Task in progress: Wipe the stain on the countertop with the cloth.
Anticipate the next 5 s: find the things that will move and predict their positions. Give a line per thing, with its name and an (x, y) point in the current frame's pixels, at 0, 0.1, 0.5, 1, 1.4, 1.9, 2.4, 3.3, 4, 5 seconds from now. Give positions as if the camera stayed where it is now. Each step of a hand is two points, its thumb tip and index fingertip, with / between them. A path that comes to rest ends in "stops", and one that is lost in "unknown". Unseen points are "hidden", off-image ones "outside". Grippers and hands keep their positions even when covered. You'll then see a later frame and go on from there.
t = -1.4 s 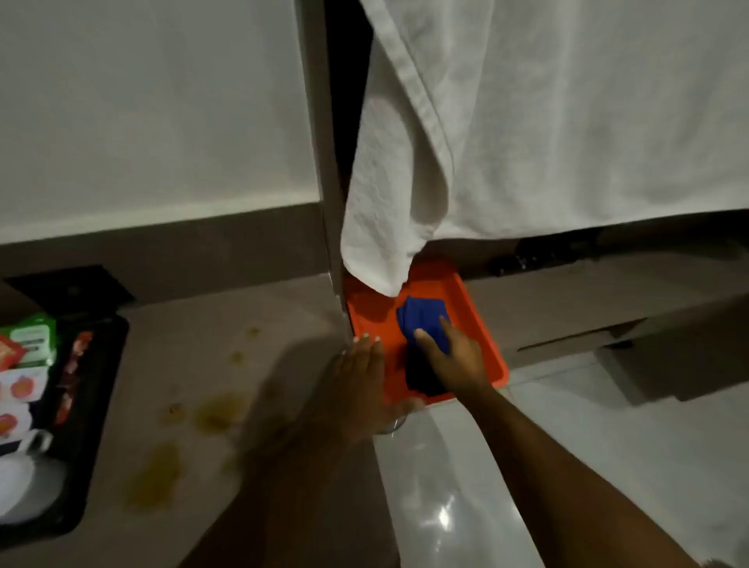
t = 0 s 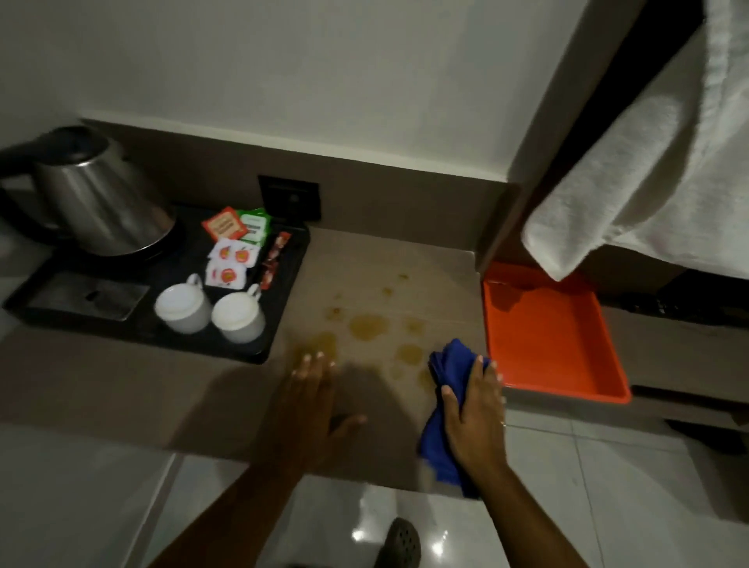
blue cloth: (452, 410) (448, 409) (457, 425) (448, 396) (414, 399) (393, 390) (362, 346) (341, 394) (370, 399) (438, 309)
left hand: (367, 413)/(333, 364) (331, 420)/(295, 382) (305, 417)/(261, 371) (236, 385)/(186, 362) stops
right hand: (447, 386)/(477, 359) (438, 386)/(461, 356) (445, 408)/(454, 373) (435, 374)/(453, 350) (401, 388)/(408, 353) (383, 387)/(381, 348) (354, 349)/(341, 316) (338, 404)/(319, 365) (363, 405)/(357, 362) (423, 294)/(452, 284)

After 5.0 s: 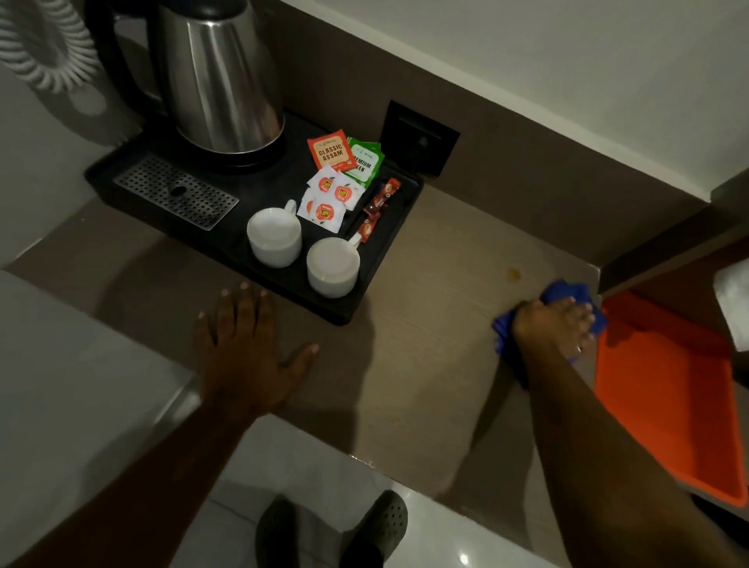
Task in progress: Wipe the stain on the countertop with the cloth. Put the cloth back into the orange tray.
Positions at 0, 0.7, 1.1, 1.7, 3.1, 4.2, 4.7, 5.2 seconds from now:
blue cloth: (547, 324) (518, 264) (498, 271) (426, 326) (397, 398) (405, 335) (573, 382) (722, 424)
left hand: (313, 344)/(262, 296) (314, 344)/(261, 301) (315, 342)/(261, 294) (314, 345)/(262, 299) (314, 346)/(261, 296) (314, 345)/(260, 297) (581, 428)/(564, 349) (657, 459)/(621, 372)
right hand: (536, 303)/(573, 301) (507, 249)/(537, 241) (488, 271)/(500, 242) (415, 327)/(423, 284) (376, 392)/(400, 348) (416, 322)/(412, 293) unknown

